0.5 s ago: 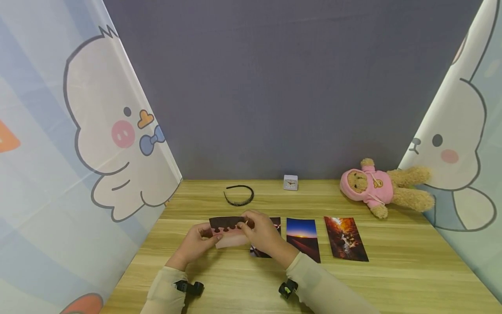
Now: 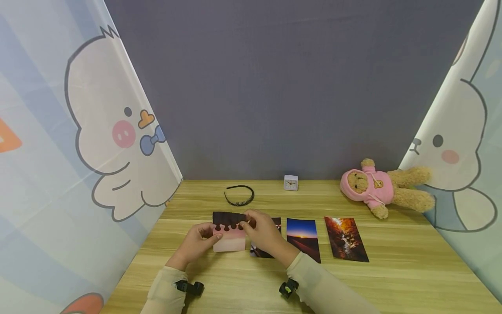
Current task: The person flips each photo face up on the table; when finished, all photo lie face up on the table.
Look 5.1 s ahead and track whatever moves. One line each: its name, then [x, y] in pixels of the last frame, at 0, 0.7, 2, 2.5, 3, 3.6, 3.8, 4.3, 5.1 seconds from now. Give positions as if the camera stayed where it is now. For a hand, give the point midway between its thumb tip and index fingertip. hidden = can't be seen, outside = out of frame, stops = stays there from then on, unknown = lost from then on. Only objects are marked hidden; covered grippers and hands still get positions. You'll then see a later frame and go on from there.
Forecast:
pink sky photo with silhouettes: [229, 232] [229, 231] [230, 242] [230, 242] [229, 233] [228, 228] [228, 230] [227, 234] [226, 236]
left hand: [217, 241] [216, 237] [218, 240] [218, 239] [214, 235] stops
right hand: [238, 226] [240, 222] [238, 225] [240, 228] [246, 222] [247, 219] [246, 220] [242, 227] [239, 233]

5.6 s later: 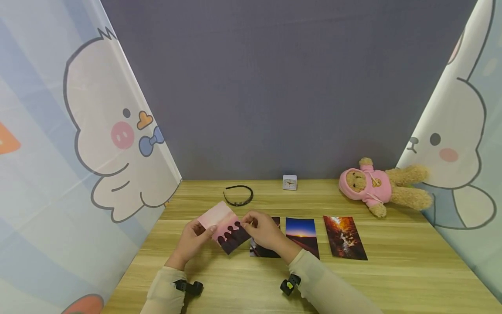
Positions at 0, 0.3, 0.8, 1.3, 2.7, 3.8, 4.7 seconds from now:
pink sky photo with silhouettes: [224, 228] [226, 221] [227, 216] [228, 212] [228, 217] [229, 226] [229, 231]
right hand: [239, 229] [241, 226] [241, 225] [241, 226] [240, 223] [239, 234] [240, 244]

